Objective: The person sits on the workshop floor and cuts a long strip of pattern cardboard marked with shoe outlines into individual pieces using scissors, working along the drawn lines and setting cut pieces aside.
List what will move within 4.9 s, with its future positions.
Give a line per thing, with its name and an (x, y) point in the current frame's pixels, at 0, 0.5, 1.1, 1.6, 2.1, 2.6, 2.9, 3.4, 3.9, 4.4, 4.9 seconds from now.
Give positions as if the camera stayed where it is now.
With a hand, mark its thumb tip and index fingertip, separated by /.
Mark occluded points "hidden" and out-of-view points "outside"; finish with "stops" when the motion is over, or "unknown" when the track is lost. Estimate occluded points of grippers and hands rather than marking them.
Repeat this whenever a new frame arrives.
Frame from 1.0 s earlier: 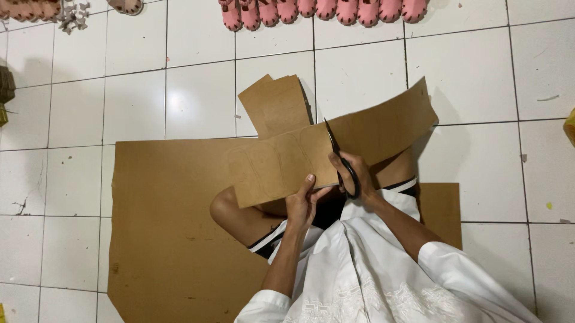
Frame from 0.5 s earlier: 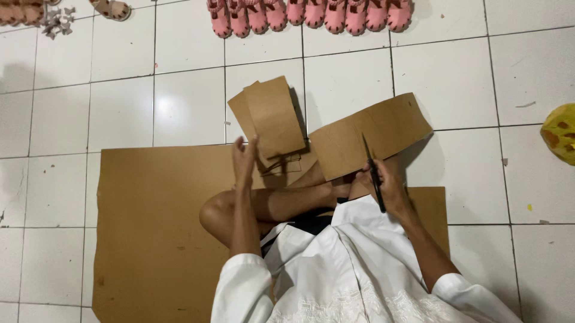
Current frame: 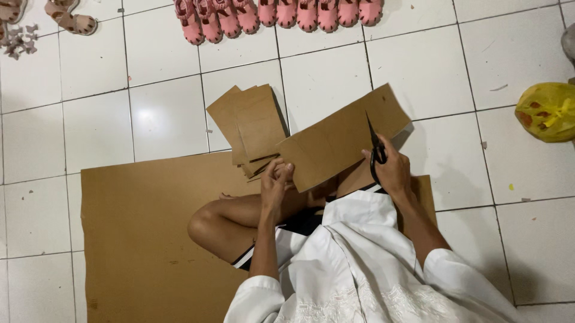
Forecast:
black scissors: (376, 150) (360, 154) (357, 177) (333, 191) (332, 183) (331, 176) (334, 177) (333, 178) (332, 177) (330, 175) (331, 172)
long brown cardboard strip: (343, 136) (324, 141) (308, 153) (305, 135) (308, 135) (310, 137) (309, 138) (309, 140) (308, 140) (307, 143) (307, 149)
left hand: (284, 165)/(284, 160) (257, 179)/(262, 174) (293, 175)/(294, 165) (289, 157)/(290, 150) (289, 158)/(290, 152) (289, 161)/(291, 154) (289, 161)/(290, 154) (289, 162)/(290, 155) (290, 163)/(290, 157) (290, 167)/(291, 162) (290, 174)/(292, 169)
right hand: (363, 151)/(377, 135) (348, 156)/(366, 143) (344, 177)/(356, 170) (328, 188)/(324, 194) (328, 174)/(320, 182) (326, 170)/(319, 177) (329, 171)/(321, 177) (327, 173)/(323, 180) (324, 176)/(326, 183) (320, 172)/(328, 187) (322, 166)/(324, 182)

